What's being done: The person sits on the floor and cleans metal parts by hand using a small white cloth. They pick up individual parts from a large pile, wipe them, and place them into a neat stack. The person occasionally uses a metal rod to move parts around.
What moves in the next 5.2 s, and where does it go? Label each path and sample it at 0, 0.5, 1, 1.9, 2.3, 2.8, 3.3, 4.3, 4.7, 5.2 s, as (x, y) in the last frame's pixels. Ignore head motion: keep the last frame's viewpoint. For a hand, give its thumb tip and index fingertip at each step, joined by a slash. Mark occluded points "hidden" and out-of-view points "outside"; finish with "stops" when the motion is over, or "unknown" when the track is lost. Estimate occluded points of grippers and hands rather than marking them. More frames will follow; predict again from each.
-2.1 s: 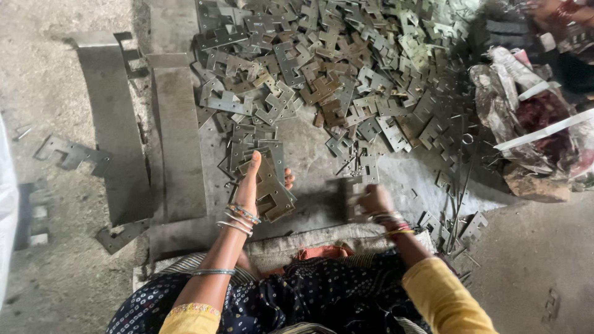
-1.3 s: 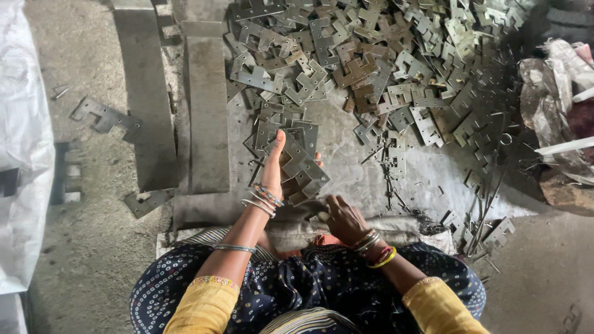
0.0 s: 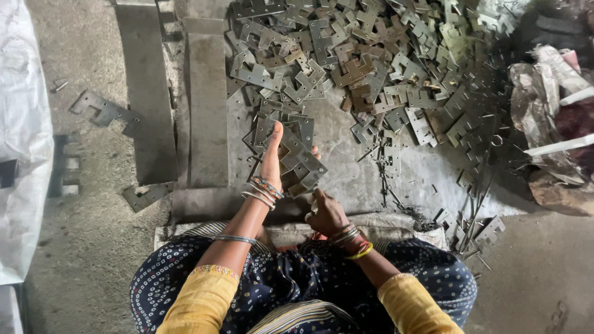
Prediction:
thick stack of notched metal plates: (297, 165) (300, 163) (296, 159) (300, 164) (301, 158) (300, 156) (302, 152) (297, 149) (302, 167) (307, 163)
notched metal plate: hidden hidden hidden hidden (409, 134) (376, 145) (395, 173) hidden hidden hidden
dark notched metal plate: hidden hidden hidden hidden hidden hidden hidden (390, 183) (403, 177) (329, 108)
left hand: (275, 124)/(305, 137) (272, 121)/(308, 138) (259, 117)/(305, 133) (294, 130)/(312, 143) (287, 122)/(310, 137) (283, 121)/(311, 136) (284, 115)/(307, 132) (286, 122)/(302, 133) (301, 137)/(308, 147) (307, 157)/(303, 147)
right hand: (310, 217)/(313, 200) (310, 207)/(311, 198) (307, 187)/(303, 174) (393, 141)/(403, 137) (406, 147)/(408, 148) (382, 146)/(385, 149) (402, 176)/(403, 177) (400, 191)/(399, 183) (414, 178)/(412, 167) (344, 147)/(341, 131)

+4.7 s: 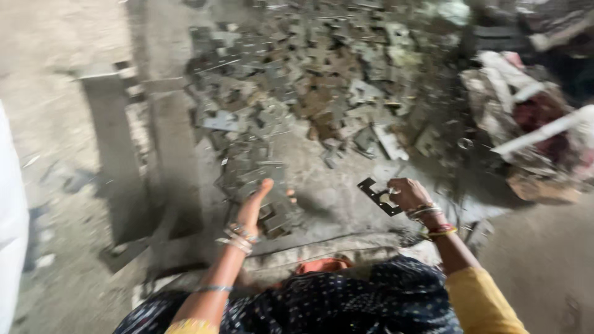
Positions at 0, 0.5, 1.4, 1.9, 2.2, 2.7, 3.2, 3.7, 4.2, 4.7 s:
thick stack of notched metal plates: (276, 209) (281, 203) (317, 217) (295, 206) (289, 204) (299, 214) (306, 203) (306, 202) (303, 206) (299, 207)
long metal strip with bent end: (178, 158) (178, 158) (178, 158) (178, 158) (178, 158) (178, 153) (162, 151) (150, 143) (136, 153) (136, 153)
dark notched metal plate: (379, 196) (284, 150) hidden hidden hidden hidden hidden hidden hidden hidden
left hand: (268, 181)/(278, 187) (279, 197)/(276, 187) (303, 219)/(306, 208) (266, 183)/(277, 174) (240, 195)/(267, 179) (199, 230)/(199, 224) (184, 228)/(187, 224) (202, 230)/(185, 217) (220, 123)/(223, 119) (218, 118)/(216, 117)
right hand: (388, 195)/(384, 184) (307, 182)/(299, 169) (316, 237)/(331, 194) (302, 220)/(316, 185) (302, 219)/(306, 191) (308, 225)/(309, 202) (306, 220)/(320, 195) (304, 218)/(319, 194) (300, 221)/(314, 198) (298, 225)/(312, 198)

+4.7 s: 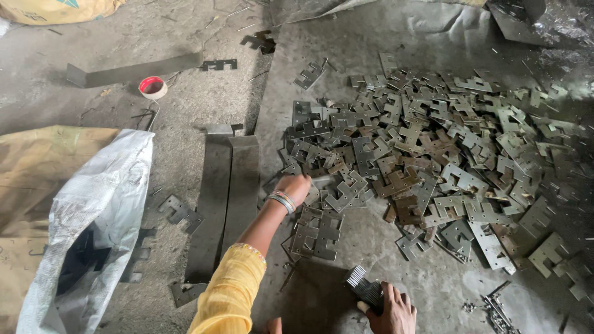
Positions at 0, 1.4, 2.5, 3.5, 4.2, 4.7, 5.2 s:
thick stack of notched metal plates: (366, 288) (393, 306) (391, 299) (388, 294) (397, 294) (357, 259) (235, 230)
long metal strip with bent end: (241, 199) (241, 199) (241, 199) (241, 199) (244, 204) (259, 218) (257, 224)
left hand: (304, 183)/(304, 182) (273, 219)/(273, 223) (297, 191)/(296, 187) (303, 203)/(304, 200) (250, 283)/(256, 272) (250, 305)/(254, 304) (254, 325)/(258, 314)
right hand: (360, 307)/(382, 282) (382, 328)/(407, 313) (380, 323)/(406, 309) (380, 322)/(405, 306) (387, 320)/(411, 308) (354, 282)/(366, 271) (250, 240)/(246, 217)

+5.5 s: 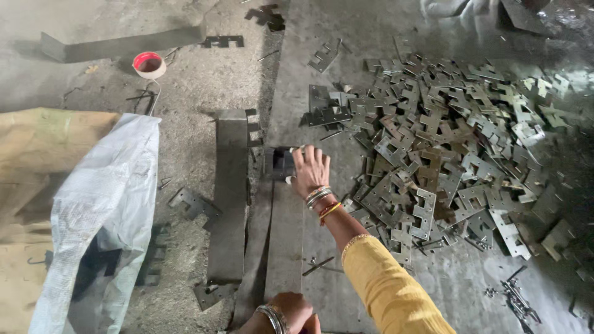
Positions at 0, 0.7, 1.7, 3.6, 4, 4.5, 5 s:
long metal strip with bent end: (286, 230) (292, 231) (298, 226) (289, 224) stops
tan and white sack: (72, 221) (72, 221) (72, 221) (27, 264) outside (111, 226) (111, 226)
left hand: (301, 325)/(301, 320) (292, 323)/(297, 310) (291, 315)/(295, 309) (8, 300)/outside (61, 292)/(47, 258) (342, 233)/(332, 208) (342, 218)/(341, 216)
right hand: (292, 177)/(293, 152) (386, 199)/(376, 179) (403, 191)/(386, 182) (242, 316)/(235, 277) outside outside/(319, 333) (414, 203)/(433, 198)

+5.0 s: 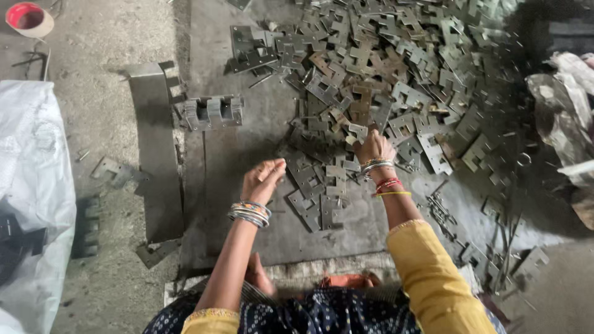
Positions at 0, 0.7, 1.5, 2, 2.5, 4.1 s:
small stack of notched metal plates: hidden (276, 175) (315, 191) (299, 187) (291, 180) (292, 164)
left hand: (281, 167)/(282, 166) (264, 151)/(289, 155) (318, 187)/(314, 180) (298, 173)/(302, 170) (272, 157)/(293, 163) (296, 169)/(293, 159)
right hand: (355, 145)/(372, 138) (334, 134)/(334, 128) (133, 186)/(130, 177) (317, 141)/(318, 133) (338, 155)/(334, 138) (351, 198)/(343, 176)

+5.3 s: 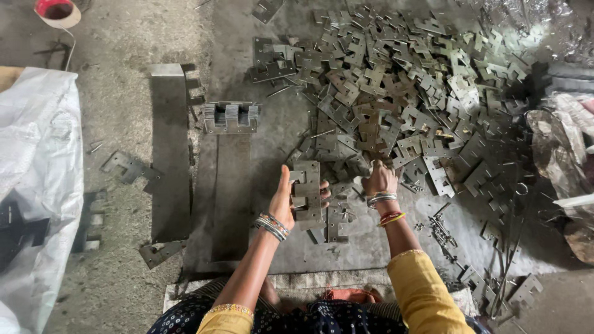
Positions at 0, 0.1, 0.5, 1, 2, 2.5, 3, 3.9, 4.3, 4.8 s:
small stack of notched metal plates: (306, 191) (304, 190) (313, 211) (314, 210) (303, 200) (308, 197) (300, 194) (298, 196) (298, 193) (287, 185)
notched metal plate: (360, 167) (358, 169) (316, 174) (323, 179) hidden hidden hidden hidden hidden hidden
notched metal plate: hidden hidden hidden hidden (360, 181) (341, 184) hidden hidden hidden hidden
left hand: (282, 167)/(315, 175) (287, 169)/(312, 175) (308, 178)/(324, 183) (315, 184)/(327, 191) (287, 168)/(312, 178) (296, 171)/(310, 181) (286, 163)/(293, 166) (282, 165)/(304, 176) (278, 165)/(288, 167) (252, 162)/(261, 167)
right hand: (364, 178)/(375, 165) (363, 182)/(375, 170) (334, 185)/(335, 168) (330, 189)/(337, 171) (367, 192)/(378, 179) (359, 187)/(360, 179) (362, 177)/(357, 167) (378, 211)/(377, 198) (330, 200)/(334, 177) (331, 191)/(338, 164)

